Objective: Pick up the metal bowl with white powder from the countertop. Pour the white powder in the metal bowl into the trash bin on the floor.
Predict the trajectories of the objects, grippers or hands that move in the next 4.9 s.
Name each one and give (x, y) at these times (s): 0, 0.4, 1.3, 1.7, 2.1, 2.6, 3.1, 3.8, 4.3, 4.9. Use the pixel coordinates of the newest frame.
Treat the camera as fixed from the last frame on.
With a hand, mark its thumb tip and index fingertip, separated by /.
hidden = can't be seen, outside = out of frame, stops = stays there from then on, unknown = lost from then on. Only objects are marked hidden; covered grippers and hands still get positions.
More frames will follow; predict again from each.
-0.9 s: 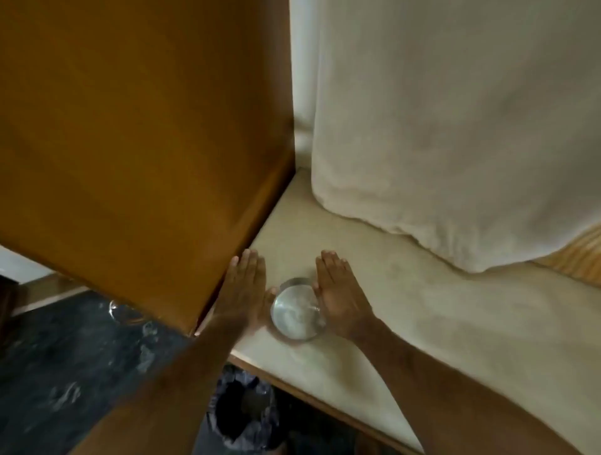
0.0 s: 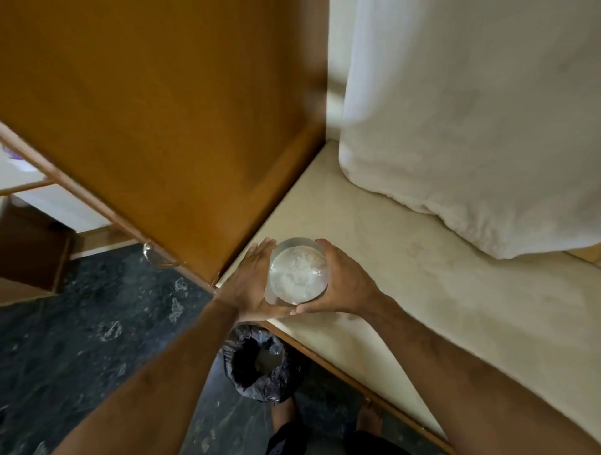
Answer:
round metal bowl: (298, 271) (220, 350) (257, 357) (261, 356) (258, 357) (263, 355) (261, 360) (262, 354) (262, 357) (261, 362)
left hand: (296, 308)/(274, 241) (214, 389)/(194, 327) (242, 353)/(243, 348) (240, 346)/(247, 352) (238, 350)/(246, 355) (243, 354)/(252, 354) (239, 360)/(249, 360) (243, 359)/(254, 356) (240, 360)/(249, 361) (242, 366)/(251, 364)
right hand: (293, 312)/(311, 244) (217, 401)/(228, 309) (257, 363)/(266, 351) (258, 358)/(272, 351) (245, 367)/(249, 338) (255, 376)/(243, 350) (251, 387)/(254, 351) (249, 395)/(249, 354) (250, 380)/(255, 344) (248, 384)/(252, 348)

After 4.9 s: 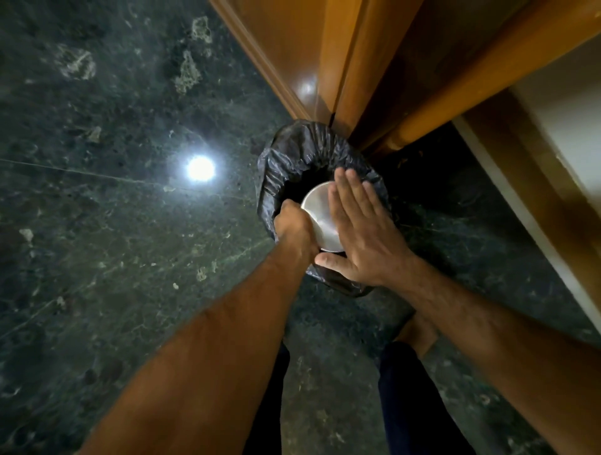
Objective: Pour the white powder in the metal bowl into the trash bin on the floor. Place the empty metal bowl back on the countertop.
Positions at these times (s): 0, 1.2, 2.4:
round metal bowl: (332, 216) (368, 232) hidden
left hand: (297, 208)/(311, 211) (330, 216)/(345, 205) unknown
right hand: (313, 249)/(335, 185) (397, 229)/(385, 224) unknown

